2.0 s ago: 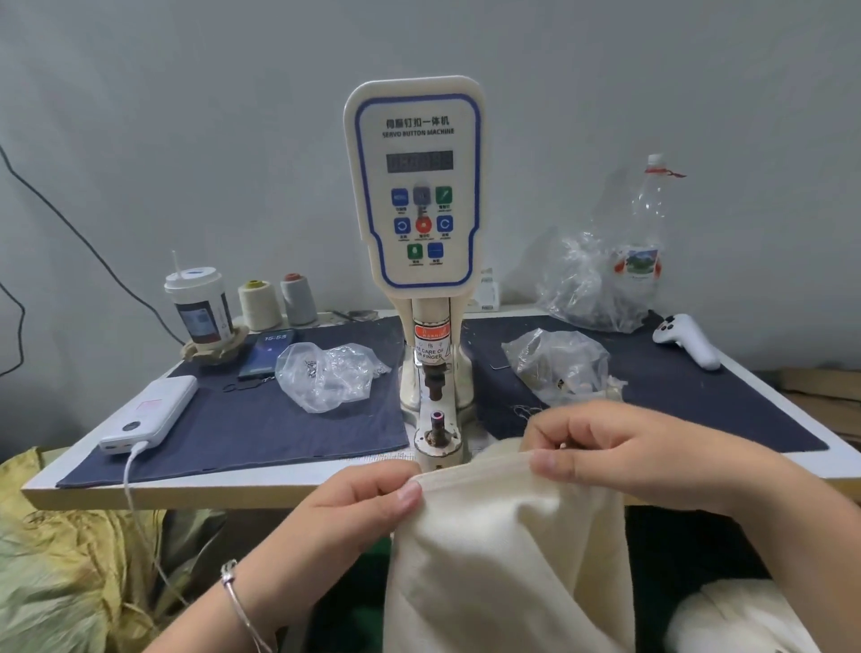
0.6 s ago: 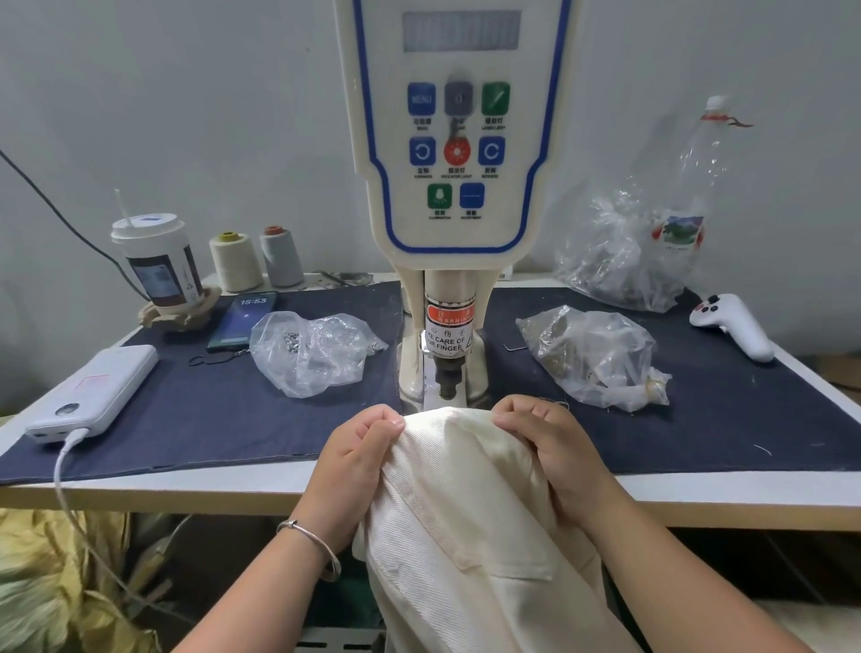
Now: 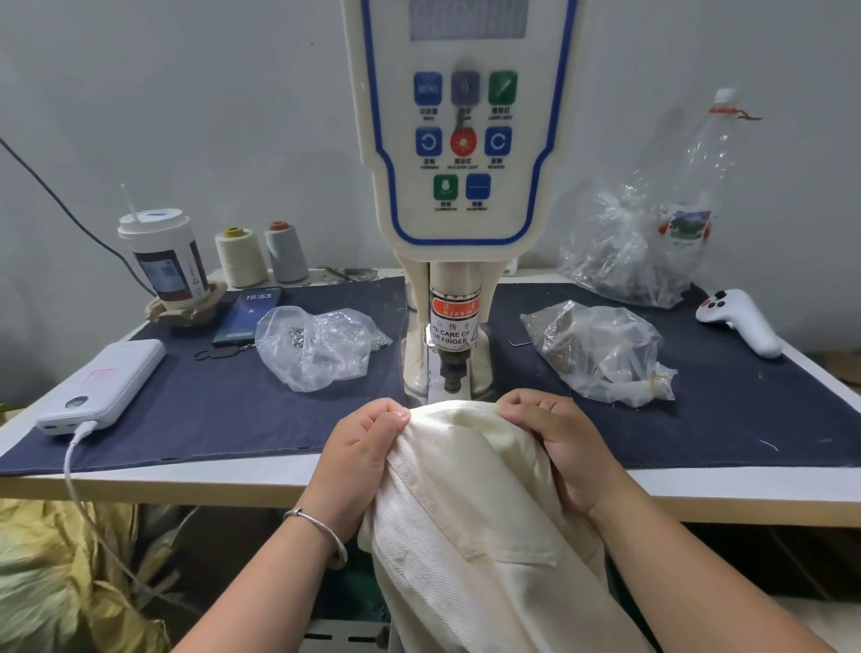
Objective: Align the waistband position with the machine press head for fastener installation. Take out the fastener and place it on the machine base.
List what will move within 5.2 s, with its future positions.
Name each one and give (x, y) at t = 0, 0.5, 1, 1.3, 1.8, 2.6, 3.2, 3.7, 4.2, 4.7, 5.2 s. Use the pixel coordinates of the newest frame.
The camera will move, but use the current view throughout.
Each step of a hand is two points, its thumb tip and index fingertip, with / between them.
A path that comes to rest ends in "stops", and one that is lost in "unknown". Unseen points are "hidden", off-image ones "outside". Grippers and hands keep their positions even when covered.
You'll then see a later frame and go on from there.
cream fabric trousers: (478, 532) (483, 534) (479, 537) (479, 545) (492, 575) outside outside outside (473, 535) stops
left hand: (404, 412)/(397, 442) (404, 418)/(395, 445) (403, 418)/(394, 447) (404, 423)/(392, 448) (397, 470)/(377, 496) outside outside/(578, 581) (408, 483)/(398, 485) (361, 441)/(351, 455) (369, 448)/(361, 458) (367, 443)/(364, 454)
right hand: (499, 407)/(494, 424) (498, 408)/(493, 422) (499, 412)/(499, 427) (498, 414)/(500, 424) (508, 441)/(515, 453) outside/(530, 641) (611, 646)/(607, 616) (664, 364)/(667, 375) (605, 369)/(586, 371) (596, 374)/(601, 364) (603, 370)/(607, 371)

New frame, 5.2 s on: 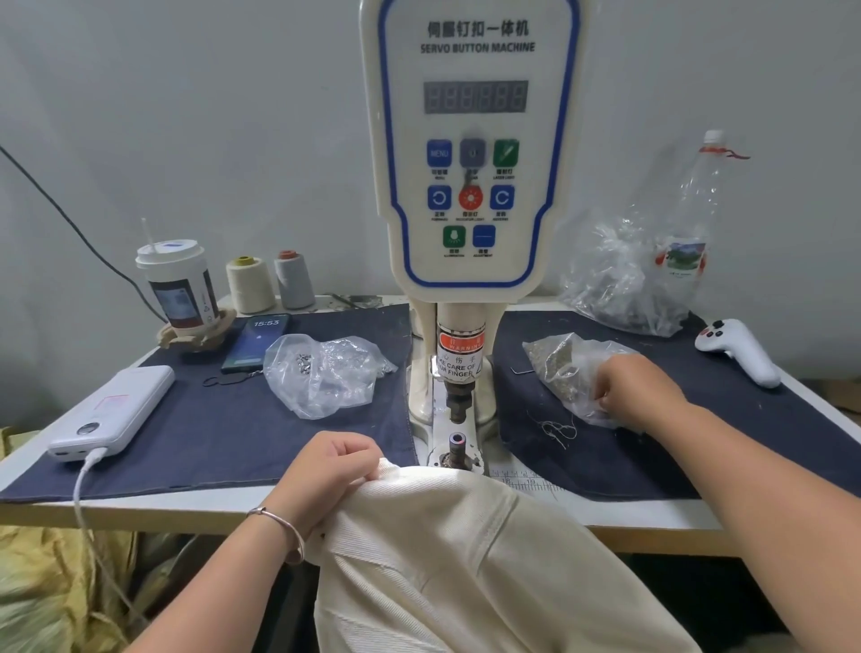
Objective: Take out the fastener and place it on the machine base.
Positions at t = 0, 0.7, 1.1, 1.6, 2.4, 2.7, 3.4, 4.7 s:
cream fabric trousers: (478, 572) (473, 569) (473, 564) (471, 564) (455, 572) (455, 575) (425, 576) (357, 551)
left hand: (373, 472)/(370, 483) (374, 470)/(371, 479) (373, 471)/(365, 484) (373, 470)/(366, 484) (374, 471)/(369, 480) (374, 470)/(366, 483) (373, 470)/(367, 480) (361, 435)/(357, 449)
right hand: (605, 399)/(609, 400) (599, 399)/(602, 410) (602, 403)/(597, 412) (610, 401)/(606, 405) (457, 427)/(465, 429) (459, 428)/(463, 432) (469, 446)/(454, 441) (320, 372)/(318, 362)

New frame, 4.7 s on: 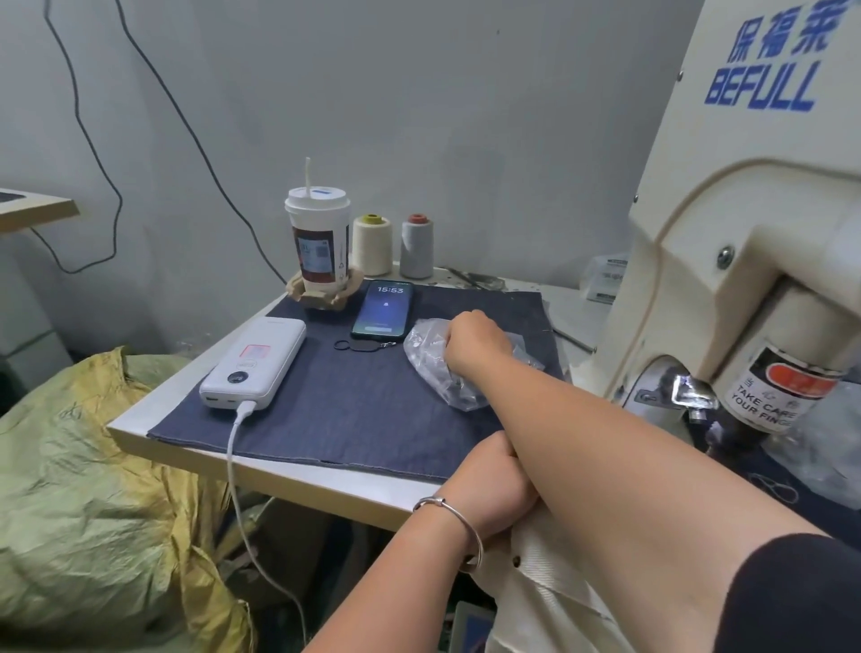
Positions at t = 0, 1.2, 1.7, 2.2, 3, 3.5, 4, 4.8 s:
cream fabric trousers: (545, 592) outside outside outside outside outside outside outside
small metal fastener back: hidden hidden hidden hidden (747, 472) (715, 485) (718, 490) hidden
left hand: (540, 448)/(548, 467) (566, 464)/(596, 504) (582, 500)/(567, 502) (571, 492)/(561, 499) (573, 494)/(560, 500) (573, 496)/(558, 499) (572, 496)/(554, 494) outside
right hand: (459, 357)/(453, 344) (544, 435)/(532, 437) outside/(837, 488) (821, 522)/(799, 516) (741, 475)/(754, 485) (692, 480)/(736, 489) (700, 487)/(750, 488) outside

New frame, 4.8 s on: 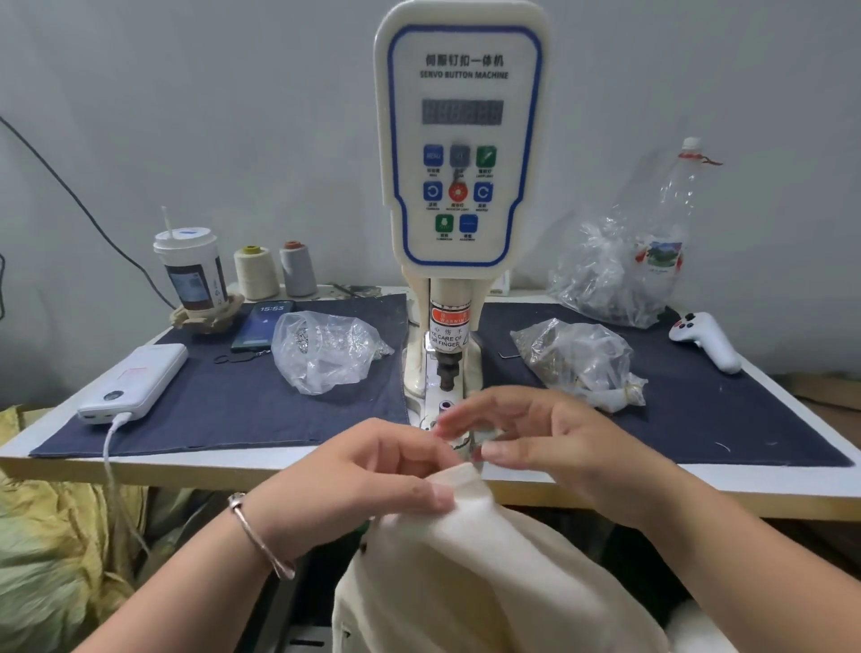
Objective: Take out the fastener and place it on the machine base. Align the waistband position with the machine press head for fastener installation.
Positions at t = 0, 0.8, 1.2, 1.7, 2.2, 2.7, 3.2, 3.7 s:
cream fabric trousers: (478, 579) (554, 555) (504, 523) (483, 507) (474, 509) (467, 513) (464, 504) (480, 515)
left hand: (451, 498)/(475, 495) (447, 456)/(426, 470) (427, 418)/(415, 441) (416, 402)/(408, 423) (413, 409)/(404, 427) (409, 413)/(407, 431) (409, 413)/(406, 433) (412, 429)/(406, 448)
right hand: (480, 454)/(446, 433) (533, 425)/(541, 434) (487, 416)/(489, 427) (479, 403)/(486, 416) (480, 410)/(485, 423) (487, 412)/(489, 424) (489, 414)/(488, 426) (494, 421)/(501, 427)

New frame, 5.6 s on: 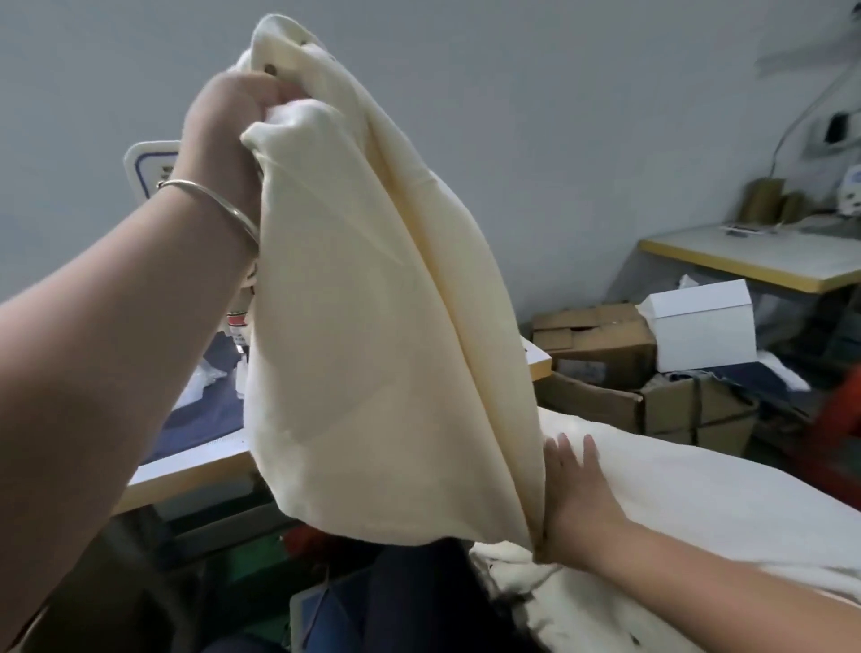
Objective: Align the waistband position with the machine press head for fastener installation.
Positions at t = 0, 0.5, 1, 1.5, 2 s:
cream fabric trousers: (383, 337) (537, 344) (841, 472) outside (835, 566)
right hand: (526, 528)/(526, 447) outside outside outside outside

